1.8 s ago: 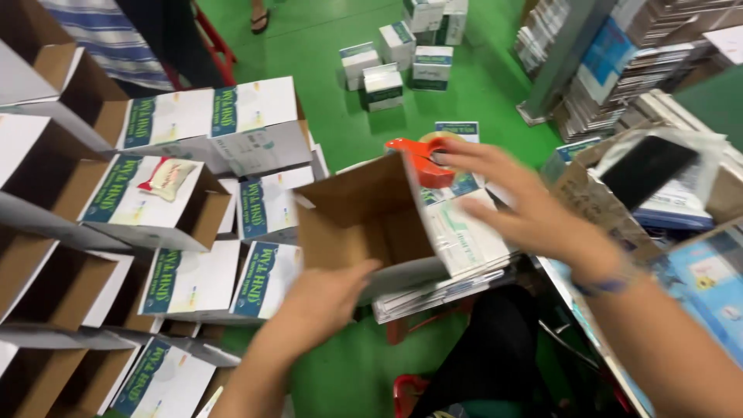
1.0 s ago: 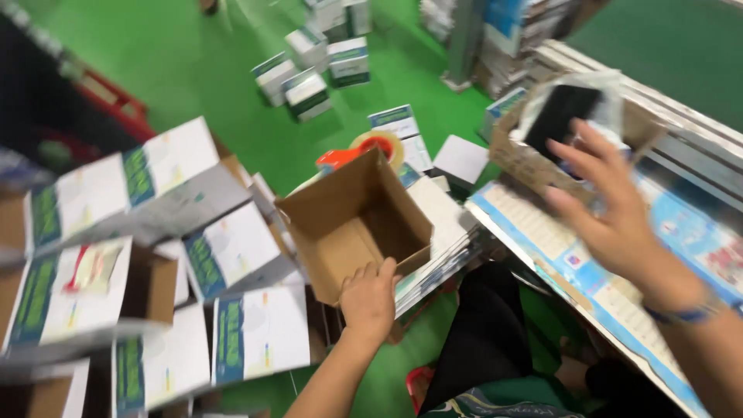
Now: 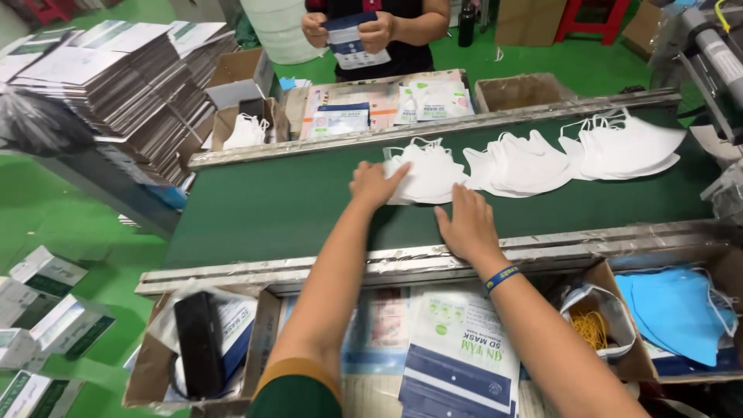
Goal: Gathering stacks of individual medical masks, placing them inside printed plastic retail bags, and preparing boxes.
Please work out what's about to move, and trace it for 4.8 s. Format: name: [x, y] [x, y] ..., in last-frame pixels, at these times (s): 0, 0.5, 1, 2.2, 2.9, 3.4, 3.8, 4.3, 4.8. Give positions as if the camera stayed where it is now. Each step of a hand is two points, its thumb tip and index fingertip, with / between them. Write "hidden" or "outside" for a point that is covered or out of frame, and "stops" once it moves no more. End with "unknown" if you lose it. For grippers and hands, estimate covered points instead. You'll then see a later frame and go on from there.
stack of white masks: [426, 173] [371, 328] outside outside outside [368, 412] hidden hidden hidden
printed plastic mask bag: [462, 354] [462, 354] [462, 354] [469, 329] [459, 372] [432, 390] outside outside outside
left hand: [409, 171]/[386, 172] [361, 346]/[358, 316] outside/[314, 405] outside/[460, 364] [412, 411]/[429, 383] [400, 395]/[409, 380] outside outside outside/[339, 416]
right hand: [441, 207]/[458, 183] [410, 349]/[388, 305] outside/[341, 404] [475, 360]/[480, 352] [472, 381]/[456, 370] outside/[393, 401] outside outside [437, 407]/[434, 402]

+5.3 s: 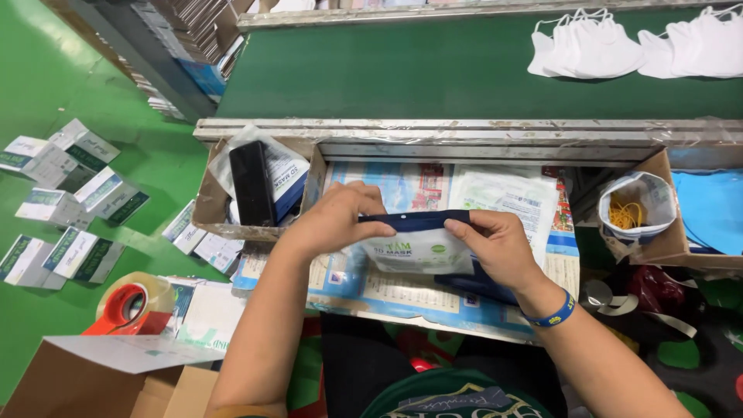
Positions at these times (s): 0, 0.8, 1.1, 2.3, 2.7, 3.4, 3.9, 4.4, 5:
stack of white masks: [586, 49] [586, 49] [538, 42] [386, 293] [410, 286] [475, 309] [476, 298] [449, 245] [423, 248]
printed plastic mask bag: [418, 242] [367, 193] stops
printed plastic mask bag: [502, 203] [502, 203] [502, 203] [502, 203] [502, 203] [496, 203] [503, 198] [526, 215] [476, 243]
left hand: [393, 232]/[386, 218] [465, 115]/[456, 99] [516, 48]/[481, 51] [382, 283]/[378, 260] [396, 311]/[396, 285] [473, 307]/[473, 282] [470, 293]/[472, 260] [453, 236]/[457, 226] [444, 260]/[452, 240]
right hand: [453, 228]/[465, 242] [570, 91]/[581, 70] [556, 88]/[573, 66] [395, 299]/[382, 272] [414, 328]/[404, 291] [492, 248]/[499, 245] [494, 221]/[481, 212] [478, 239]/[475, 218] [446, 276]/[446, 238]

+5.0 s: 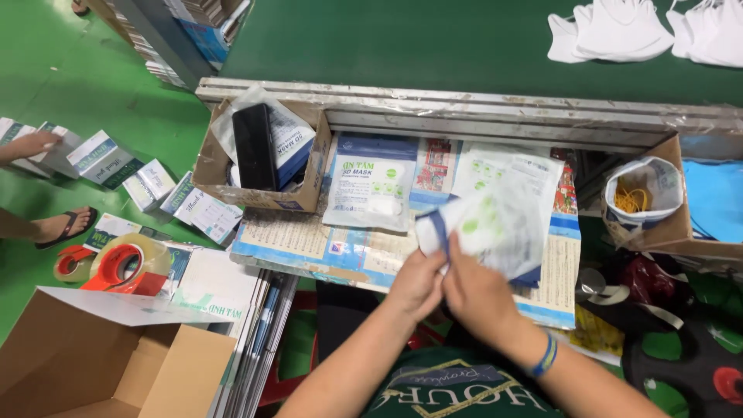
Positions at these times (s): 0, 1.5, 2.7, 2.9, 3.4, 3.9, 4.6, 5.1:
stack of white masks: [609, 33] [609, 33] [485, 58] [404, 194] [372, 266] [331, 253] [475, 270] [454, 202]
printed plastic mask bag: [485, 232] [415, 232] [360, 168] stops
printed plastic mask bag: hidden [498, 188] [498, 188] [498, 188] [498, 188] [498, 188] [506, 166] [537, 176]
left hand: [450, 247]/[459, 229] [389, 186]/[386, 179] [457, 111]/[452, 87] [376, 224]/[380, 195] [370, 260]/[363, 233] [338, 212]/[349, 210] [474, 256]/[479, 213] [454, 193]/[458, 185]
right hand: [452, 264]/[455, 225] [446, 192]/[444, 197] [510, 119]/[496, 97] [422, 239]/[410, 198] [392, 261]/[388, 251] [471, 231]/[466, 222] [484, 189]/[477, 176] [493, 189]/[488, 177]

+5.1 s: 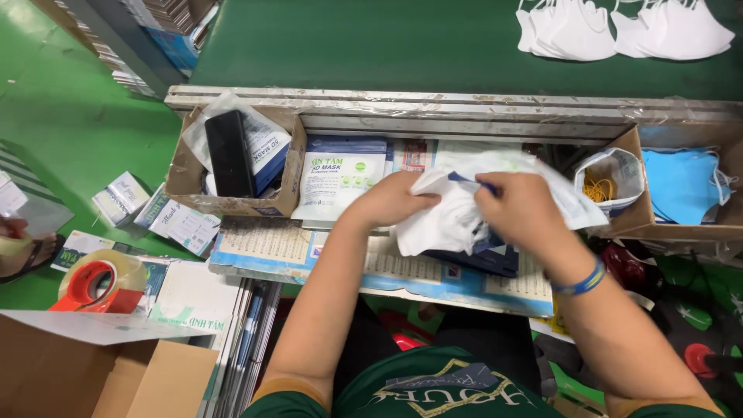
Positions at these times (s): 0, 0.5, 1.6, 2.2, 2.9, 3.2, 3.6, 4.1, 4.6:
stack of white masks: [441, 217] [426, 207] hidden hidden hidden hidden hidden hidden hidden
stack of white masks: [565, 31] [565, 31] [565, 31] [565, 31] [488, 11] [424, 174] [355, 279] [376, 156] [361, 275]
printed plastic mask bag: [522, 186] [492, 207] [462, 298] [355, 171] [345, 176] stops
left hand: [440, 204]/[443, 195] [441, 227]/[466, 216] [427, 287]/[420, 283] [341, 130]/[339, 129] [479, 43]/[455, 11] [400, 193]/[405, 158] [355, 275]/[347, 248] [314, 254]/[297, 218] [347, 278]/[341, 239]
right hand: [479, 198]/[473, 186] [451, 245]/[448, 212] [470, 277]/[462, 272] [421, 130]/[425, 102] [479, 64]/[504, 47] [451, 204]/[442, 187] [369, 278]/[370, 254] [376, 177]/[378, 158] [380, 276]/[379, 255]

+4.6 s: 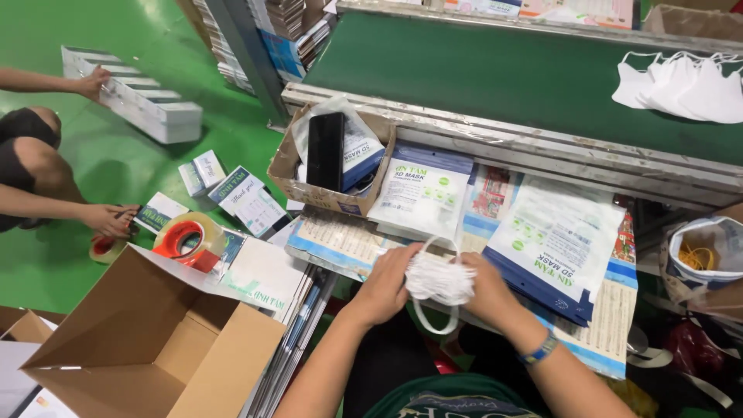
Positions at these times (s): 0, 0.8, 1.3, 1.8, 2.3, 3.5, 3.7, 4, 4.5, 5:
stack of white masks: [439, 281] [515, 328] [537, 351] [555, 275] [528, 246] hidden hidden hidden hidden hidden
stack of white masks: [680, 88] [680, 88] [680, 88] [680, 88] [680, 88] [680, 88] [680, 88] [680, 88] [680, 88] [591, 66]
printed plastic mask bag: [554, 244] [554, 244] [568, 239] [572, 246] [570, 248] [534, 309] [533, 302] [494, 291] [437, 175] [441, 170]
left hand: [414, 281]/[418, 243] [476, 311]/[481, 290] [515, 347]/[516, 322] [517, 266]/[536, 251] [524, 260]/[531, 255] [507, 295]/[503, 290] [503, 288]/[500, 279] [463, 243]/[456, 236] [423, 125]/[420, 114] [589, 58]/[552, 51]
right hand: [443, 287]/[446, 267] [537, 284]/[539, 274] [545, 259]/[541, 238] [564, 262]/[549, 250] [529, 270]/[536, 235] [551, 294]/[547, 286] [549, 291]/[545, 281] [537, 248]/[538, 262] [505, 145]/[528, 113] [575, 106]/[603, 88]

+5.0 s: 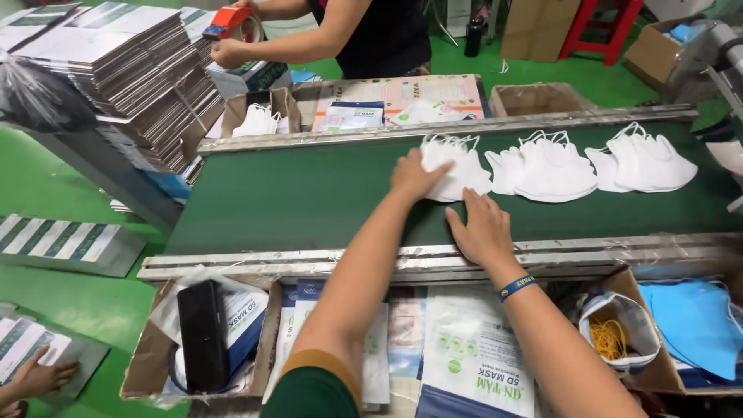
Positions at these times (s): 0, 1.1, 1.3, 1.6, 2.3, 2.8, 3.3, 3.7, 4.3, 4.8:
stack of white masks: [453, 170] outside outside outside outside outside outside outside outside hidden
printed plastic mask bag: [478, 354] [478, 354] [478, 354] [478, 354] [478, 354] [473, 345] [503, 367] [507, 388] [511, 402] outside
left hand: [447, 166]/[416, 162] outside outside outside outside outside outside outside outside/[449, 404] outside
right hand: [450, 214]/[468, 191] outside outside outside outside [480, 412]/[485, 403] [504, 389]/[478, 377] [508, 414]/[485, 392] outside/[449, 416] outside

